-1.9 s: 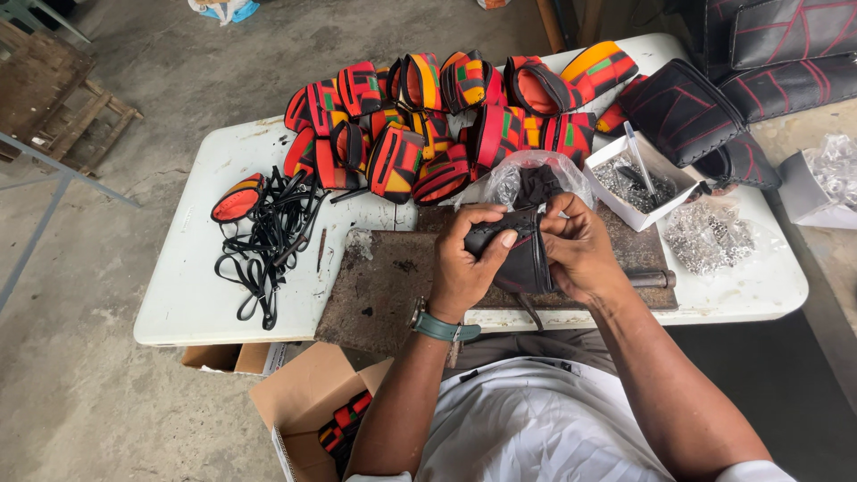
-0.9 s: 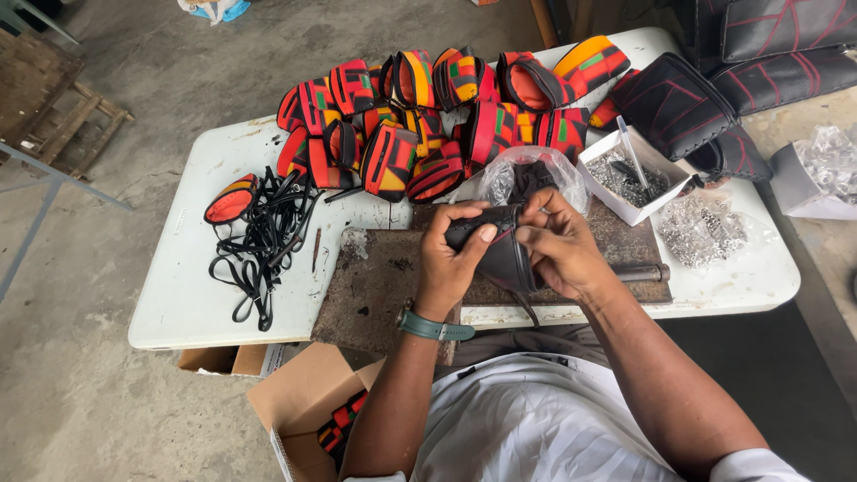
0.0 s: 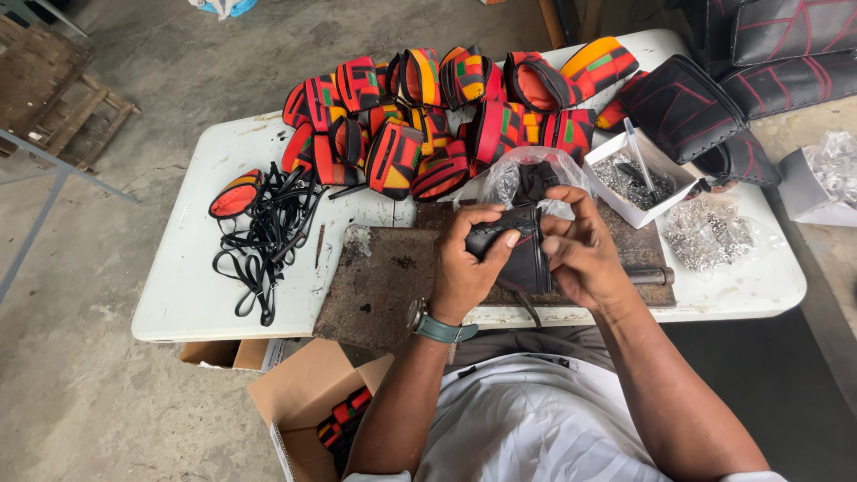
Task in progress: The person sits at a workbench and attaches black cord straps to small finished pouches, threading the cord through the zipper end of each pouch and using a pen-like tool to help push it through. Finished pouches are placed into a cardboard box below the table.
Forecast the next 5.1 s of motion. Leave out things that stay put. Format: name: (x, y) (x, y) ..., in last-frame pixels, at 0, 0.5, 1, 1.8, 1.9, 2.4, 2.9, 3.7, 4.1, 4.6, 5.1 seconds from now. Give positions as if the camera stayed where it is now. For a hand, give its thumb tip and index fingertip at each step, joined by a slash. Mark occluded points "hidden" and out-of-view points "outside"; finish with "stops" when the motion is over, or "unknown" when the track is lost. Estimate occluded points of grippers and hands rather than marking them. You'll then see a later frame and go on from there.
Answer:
black leather pouch with red stitching: (516, 249) (517, 260) (536, 256) (529, 258) (509, 267) (457, 272) (452, 276) (425, 276) (408, 273) (409, 263) (429, 259)
square brown worn board: (382, 287) (382, 287) (382, 287) (382, 287) (382, 287) (382, 287) (382, 287) (381, 290) (379, 273) (387, 275) (372, 250)
left hand: (516, 236)/(497, 215) (495, 261)/(471, 232) (511, 275)/(489, 237) (548, 279)/(526, 255) (540, 278)/(519, 251) (479, 270)/(467, 243) (475, 271)/(465, 245) (434, 310)/(407, 281) (354, 257)/(350, 249) (308, 228)/(294, 227) (419, 254)/(402, 238)
right hand: (541, 246)/(552, 198) (516, 272)/(525, 231) (515, 274)/(525, 251) (705, 225)/(709, 218) (707, 224)/(710, 215) (576, 252)/(570, 243) (504, 266)/(522, 244) (512, 272)/(521, 247) (494, 268)/(496, 243) (500, 281)/(500, 253) (497, 263)/(496, 234)

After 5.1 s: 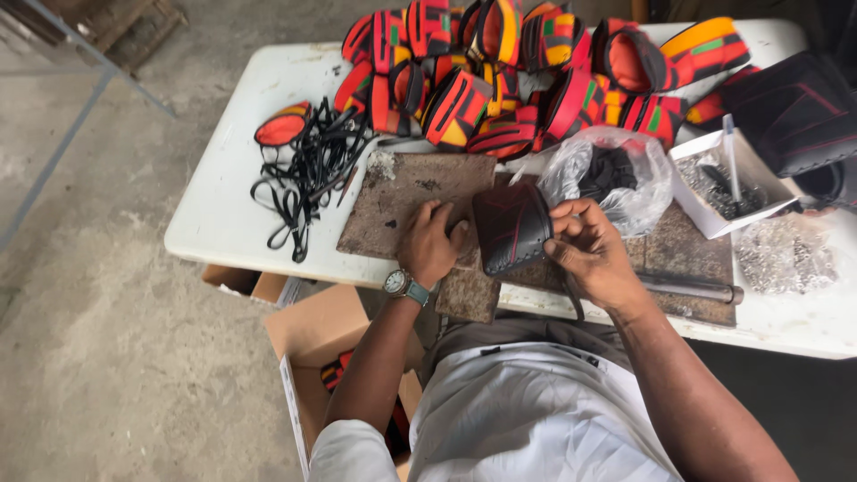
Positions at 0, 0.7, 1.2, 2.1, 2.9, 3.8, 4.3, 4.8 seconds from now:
black leather pouch with red stitching: (512, 228) (539, 278) (494, 245) (498, 228) stops
black wrist strap with metal ring: hidden outside outside outside outside (683, 246) (606, 204) (600, 211)
left hand: (463, 221)/(448, 201) (552, 259)/(549, 236) (520, 228)/(520, 207) (595, 189)/(592, 172) (765, 287)/(757, 274) (678, 233)/(676, 234) (601, 223)/(601, 210) (579, 216)/(578, 211)
right hand: (548, 247)/(555, 215) (571, 261)/(574, 242) (617, 198)/(611, 189) (683, 157)/(687, 148) outside (714, 253)/(707, 241) (691, 228)/(699, 202) (662, 216)/(655, 224)

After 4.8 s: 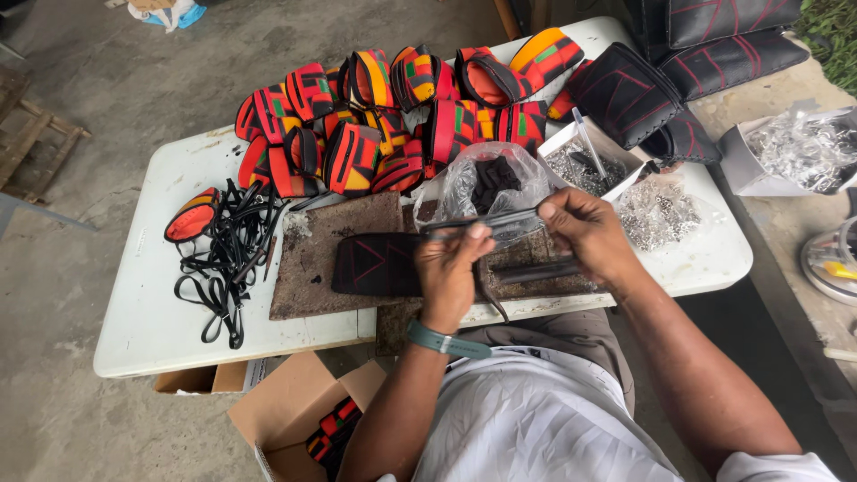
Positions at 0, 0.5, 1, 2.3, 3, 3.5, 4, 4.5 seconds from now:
black wrist strap with metal ring: (485, 222) (514, 246) (480, 297) (483, 322) (507, 329) (496, 333) (484, 287) (488, 345)
left hand: (476, 229)/(474, 225) (520, 256)/(517, 239) (494, 247)/(511, 243) (497, 262)/(508, 249) (501, 274)/(502, 261) (505, 281)/(500, 259) (512, 286)/(505, 265) (488, 277)/(499, 267)
right hand: (545, 208)/(544, 217) (532, 236)/(531, 239) (552, 240)/(547, 206) (523, 280)/(528, 269) (522, 280)/(523, 269) (518, 282)/(509, 261) (522, 284)/(521, 273) (522, 289)/(523, 279)

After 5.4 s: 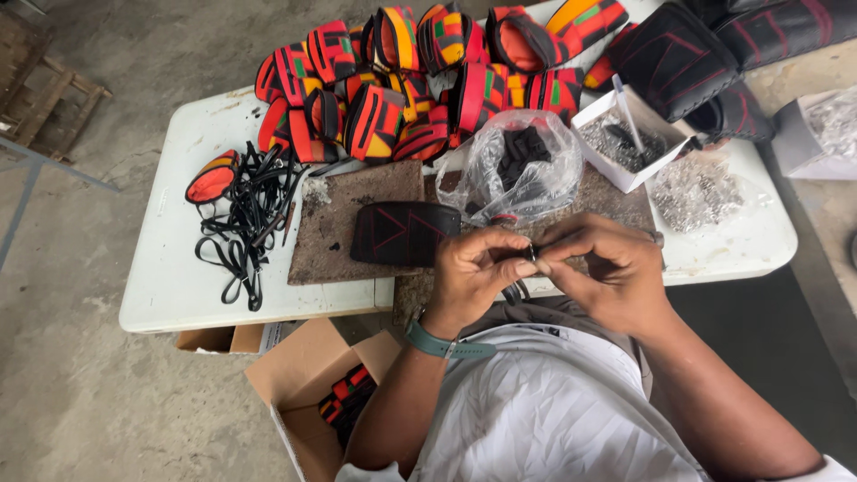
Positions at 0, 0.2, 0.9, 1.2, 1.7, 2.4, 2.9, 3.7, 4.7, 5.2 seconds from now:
black leather pouch with red stitching: (406, 233) (406, 233) (406, 233) (406, 233) (406, 239) (487, 209) (515, 215) (518, 218) (524, 193) (522, 194)
black wrist strap with metal ring: (514, 289) (519, 293) (506, 302) (534, 291) (571, 277) (535, 305) (540, 334) (518, 319) (528, 282) (526, 286)
small black leather tab: (532, 253) (545, 264) (536, 263) (528, 285) (560, 223) (518, 240) (524, 263) (522, 265) (518, 218) (514, 219)
left hand: (529, 264)/(525, 245) (529, 273)/(526, 253) (528, 271)/(528, 254) (535, 287)/(534, 277) (474, 208)/(445, 208) (459, 233)/(468, 242) (512, 259)/(522, 252) (520, 259)/(515, 256) (512, 202)/(517, 186) (507, 203)/(515, 188)
right hand: (545, 268)/(546, 261) (564, 274)/(573, 259) (550, 273)/(552, 252) (542, 297)/(528, 267) (569, 220)/(564, 216) (528, 241)/(521, 239) (537, 260)/(558, 258) (628, 130)/(632, 134) (543, 242)/(543, 249) (561, 239)/(557, 233)

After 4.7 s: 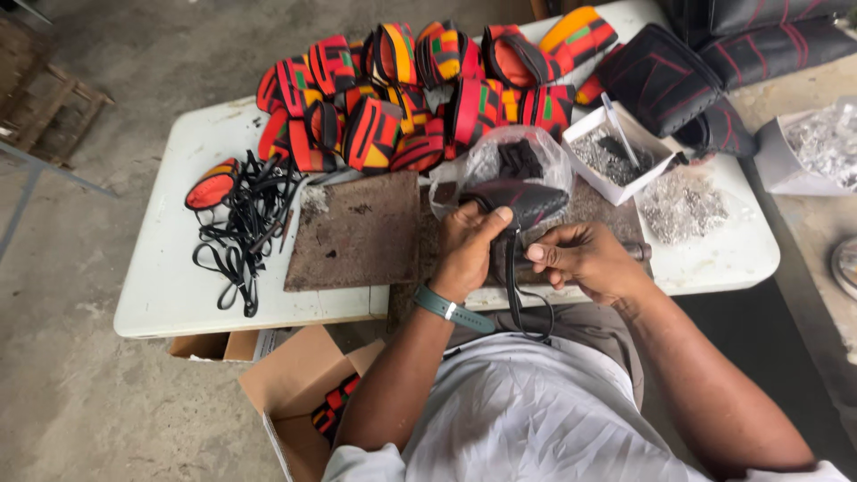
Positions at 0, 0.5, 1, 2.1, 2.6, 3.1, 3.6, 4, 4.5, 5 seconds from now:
black leather pouch with red stitching: (516, 205) (513, 206) (504, 194) (491, 202) (464, 192) (479, 221) (491, 238) (477, 230) (476, 241) (466, 246)
black wrist strap with metal ring: (520, 292) (517, 296) (513, 298) (545, 296) (530, 290) (534, 309) (513, 240) (486, 169) (470, 151) (442, 168)
small black leather tab: (510, 229) (506, 230) (511, 235) (527, 239) hidden hidden hidden (494, 233) (484, 229) (473, 237)
left hand: (505, 214)/(510, 198) (500, 215)/(508, 200) (506, 225)/(510, 215) (518, 241)/(524, 237) (522, 256)/(518, 249) (516, 245)/(502, 260) (498, 265)/(500, 245) (490, 256)/(487, 246) (479, 243)/(475, 244) (470, 252)/(470, 250)
right hand: (535, 253)/(535, 260) (553, 250)/(549, 245) (556, 251)/(560, 241) (538, 245)/(559, 220) (536, 255)/(541, 226) (536, 255)/(530, 222) (511, 220)/(522, 210) (502, 237)/(508, 207) (494, 242)/(498, 213) (486, 256)/(486, 227)

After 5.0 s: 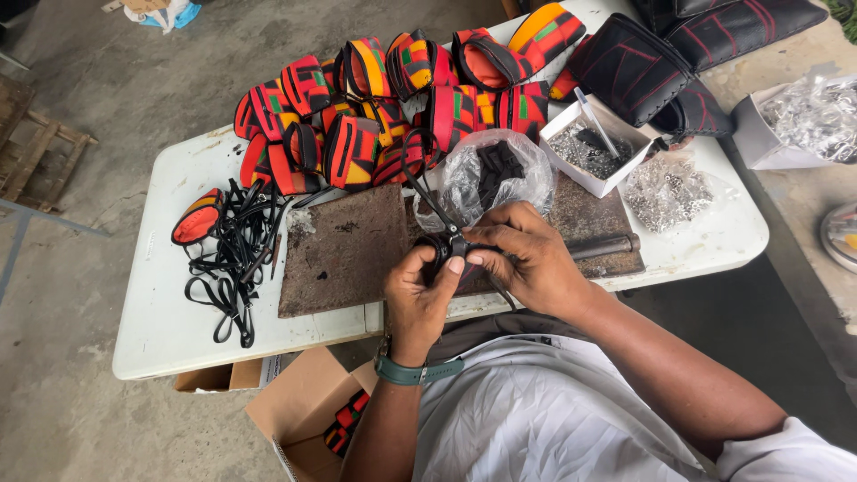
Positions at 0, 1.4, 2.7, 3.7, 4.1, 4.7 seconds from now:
black leather pouch with red stitching: (449, 258) (435, 245) (478, 229) (446, 256) (500, 287) (502, 321)
black wrist strap with metal ring: (418, 181) (390, 176) (415, 144) (451, 161) (465, 209) (539, 247)
small black leather tab: (457, 246) (407, 211) (450, 209) (498, 247) (489, 247) hidden
left hand: (455, 262)/(456, 259) (411, 224)/(410, 230) (455, 221)/(448, 233) (495, 266)/(488, 257) (478, 265)/(485, 264) (477, 274)/(483, 274)
right hand: (471, 264)/(468, 236) (586, 146)/(591, 157) (521, 229)/(523, 224) (514, 255)/(525, 186) (545, 290)/(528, 227) (550, 321)/(538, 288)

